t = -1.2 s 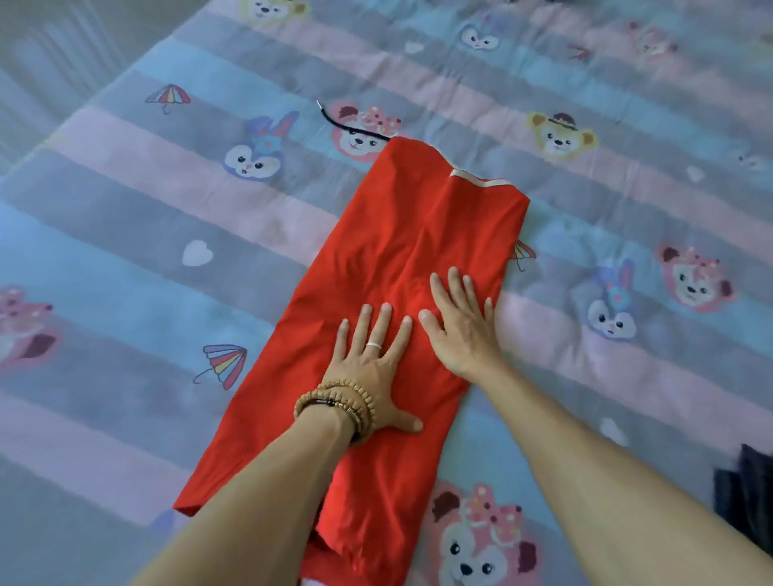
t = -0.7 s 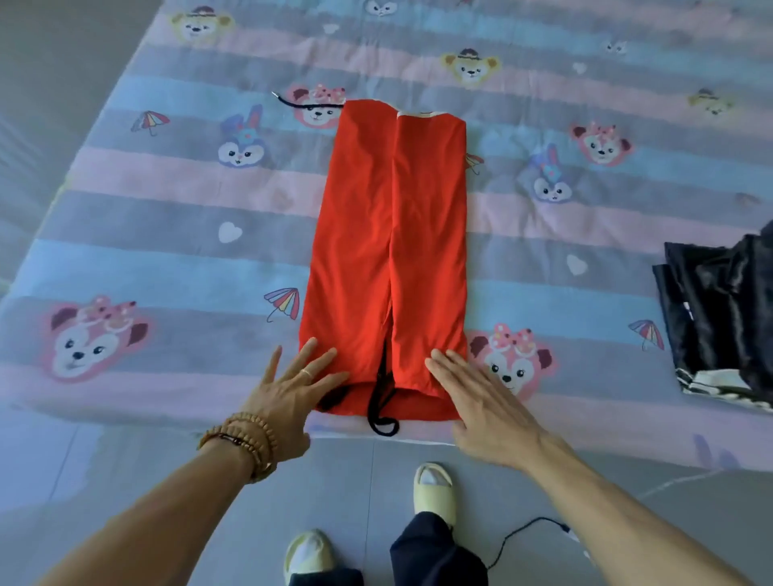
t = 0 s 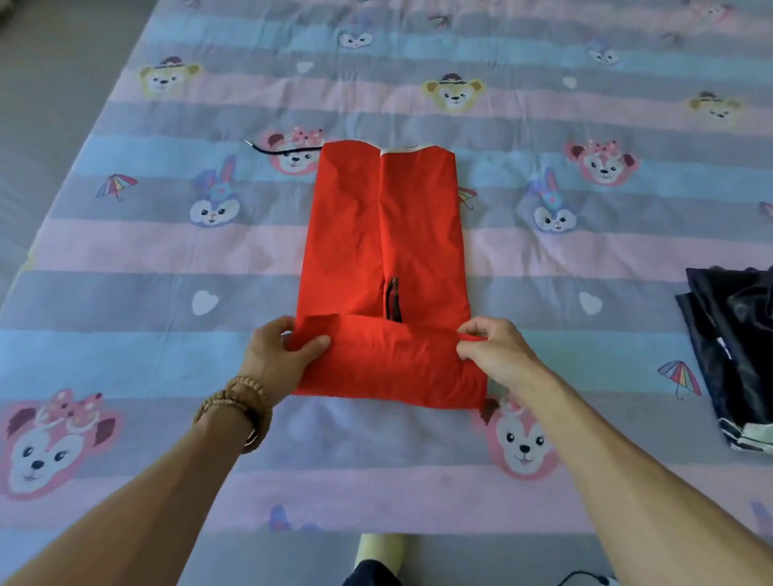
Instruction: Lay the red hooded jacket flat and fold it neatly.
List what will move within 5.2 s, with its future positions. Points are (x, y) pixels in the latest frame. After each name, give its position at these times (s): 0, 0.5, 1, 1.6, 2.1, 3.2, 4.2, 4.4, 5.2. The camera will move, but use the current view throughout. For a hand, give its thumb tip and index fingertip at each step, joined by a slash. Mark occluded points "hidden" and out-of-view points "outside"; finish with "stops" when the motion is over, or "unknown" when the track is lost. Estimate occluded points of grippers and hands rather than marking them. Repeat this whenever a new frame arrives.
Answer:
red hooded jacket: (384, 284) (378, 276) (382, 296) (412, 356) (399, 317) (389, 294) (397, 320) (398, 320) (398, 312)
left hand: (326, 339)/(313, 338) (339, 333)/(299, 338) (361, 376)/(330, 373) (408, 348)/(430, 315) (374, 312)/(380, 316) (338, 290)/(344, 333) (328, 226)/(321, 252) (289, 233)/(285, 277) (313, 286)/(297, 317)
right hand: (461, 351)/(451, 340) (445, 325)/(445, 311) (436, 387)/(409, 371) (517, 477)/(489, 427) (486, 300)/(456, 300) (437, 203)/(446, 223) (388, 246)/(381, 206) (394, 238)/(398, 189) (440, 223)/(450, 227)

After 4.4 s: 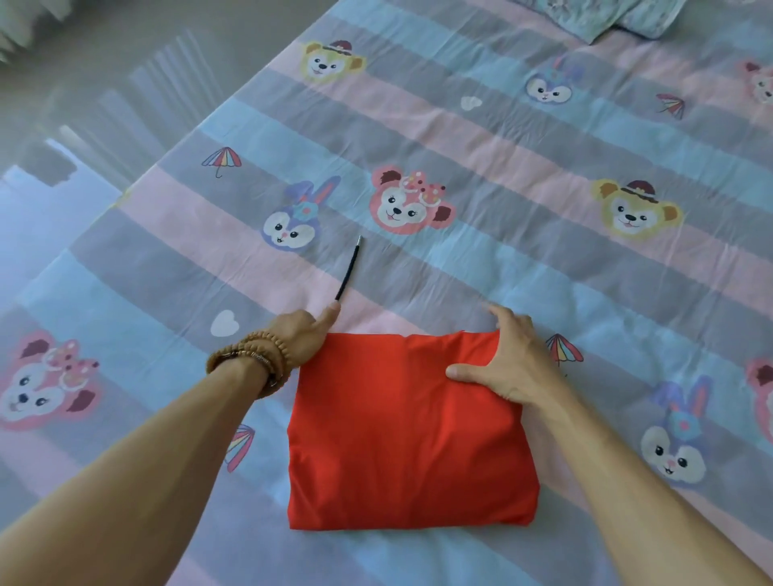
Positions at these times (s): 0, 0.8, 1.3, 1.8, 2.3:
red hooded jacket: (411, 431) (414, 437) (420, 471) hidden hidden
left hand: (339, 300)/(309, 345) (322, 382)/(295, 396) (385, 456)/(350, 411) unknown
right hand: (444, 369)/(488, 304) (507, 393)/(520, 395) (515, 406)/(514, 430) unknown

